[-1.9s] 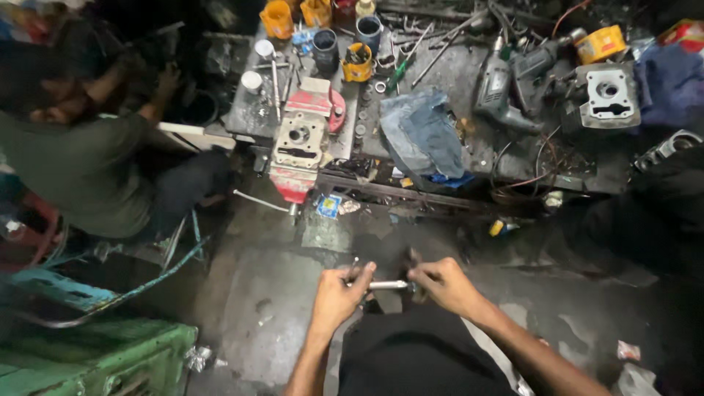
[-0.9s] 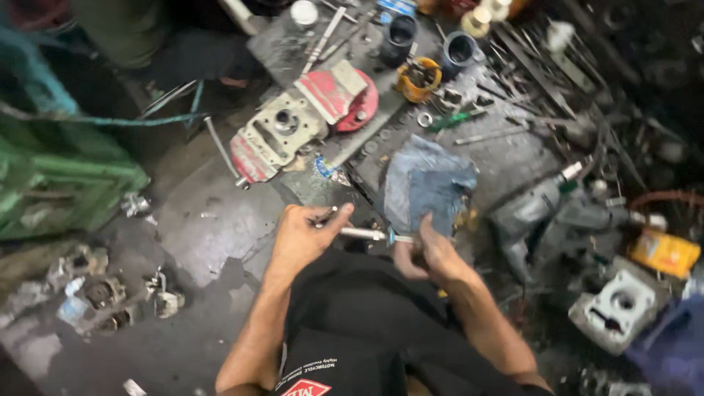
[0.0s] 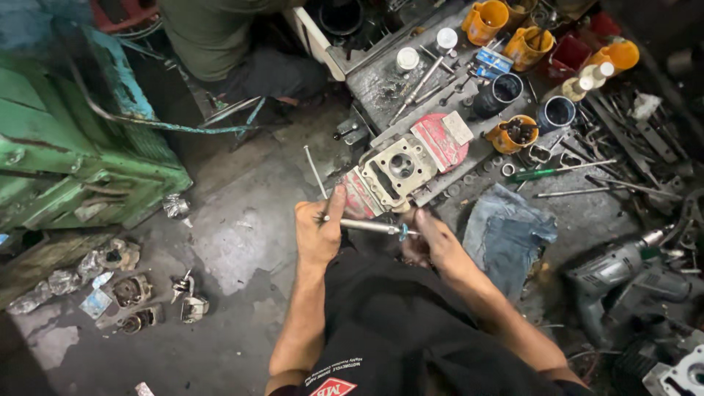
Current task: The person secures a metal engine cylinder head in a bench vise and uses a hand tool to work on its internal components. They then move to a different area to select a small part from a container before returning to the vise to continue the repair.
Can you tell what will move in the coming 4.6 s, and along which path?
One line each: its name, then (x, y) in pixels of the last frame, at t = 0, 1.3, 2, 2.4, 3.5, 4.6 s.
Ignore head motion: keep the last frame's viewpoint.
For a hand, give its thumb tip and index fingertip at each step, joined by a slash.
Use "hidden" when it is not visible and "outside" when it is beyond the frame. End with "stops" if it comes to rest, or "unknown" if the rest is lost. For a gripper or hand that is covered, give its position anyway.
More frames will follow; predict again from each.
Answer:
metal T-handle valve seat cutter: (365, 225) (364, 216) (366, 227) (365, 230) (449, 182) (437, 176)
left hand: (344, 192)/(349, 215) (348, 179)/(346, 201) (355, 185)/(357, 209) (342, 190)/(349, 210) (371, 221)/(376, 212) (418, 189)/(406, 172)
right hand: (425, 211)/(412, 248) (411, 231)/(403, 216) (391, 227)/(382, 248) (397, 252)/(384, 247) (454, 188)/(442, 161) (452, 199)/(435, 181)

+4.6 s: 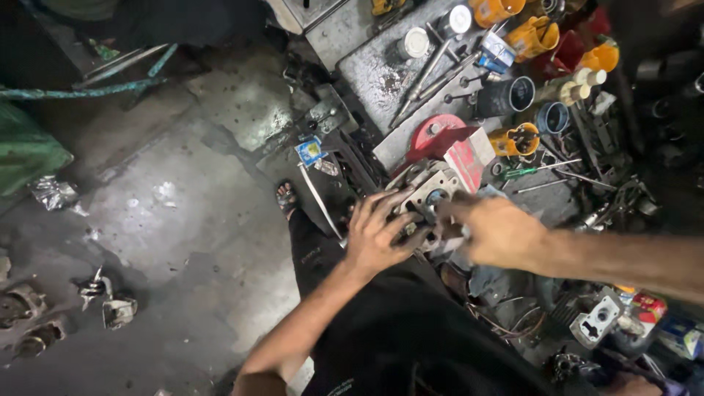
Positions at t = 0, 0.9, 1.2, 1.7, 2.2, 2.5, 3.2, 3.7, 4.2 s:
metal T-handle valve seat cutter: (444, 220) (449, 207) (437, 208) (462, 227) (451, 220) (431, 216) (461, 239) (424, 210) (448, 233)
left hand: (422, 231)/(413, 217) (440, 251)/(429, 255) (410, 258)/(402, 242) (486, 218)/(491, 165) (482, 199)/(431, 199) (400, 268)/(389, 264) (526, 207)/(510, 196) (427, 243)/(409, 237) (438, 262)/(433, 176)
right hand: (459, 246)/(439, 222) (468, 229)/(440, 204) (450, 230)/(423, 201) (464, 253)/(450, 245) (513, 221)/(521, 188) (452, 242)/(425, 209) (455, 235)/(438, 223) (450, 235)/(441, 196) (446, 264)/(427, 226)

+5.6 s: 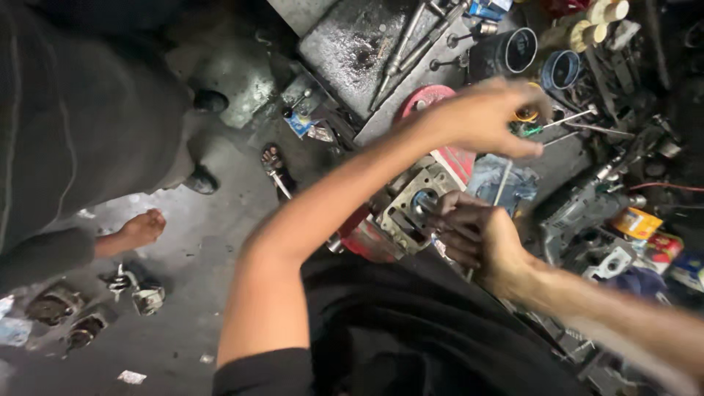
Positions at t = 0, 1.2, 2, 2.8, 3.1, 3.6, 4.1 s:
metal T-handle valve seat cutter: (453, 220) (462, 223) (426, 210) (438, 201) (431, 201) (472, 233) (431, 206)
left hand: (529, 163)/(539, 125) (552, 171)/(571, 109) (390, 284)/(379, 235) (459, 179)/(409, 194) (402, 273)/(397, 249) (578, 163)/(570, 121) (444, 249)/(424, 234)
right hand: (448, 216)/(440, 208) (461, 213)/(453, 206) (436, 235)/(410, 200) (519, 174)/(544, 135) (458, 228)/(422, 198) (465, 221)/(463, 214) (484, 222)/(472, 176)

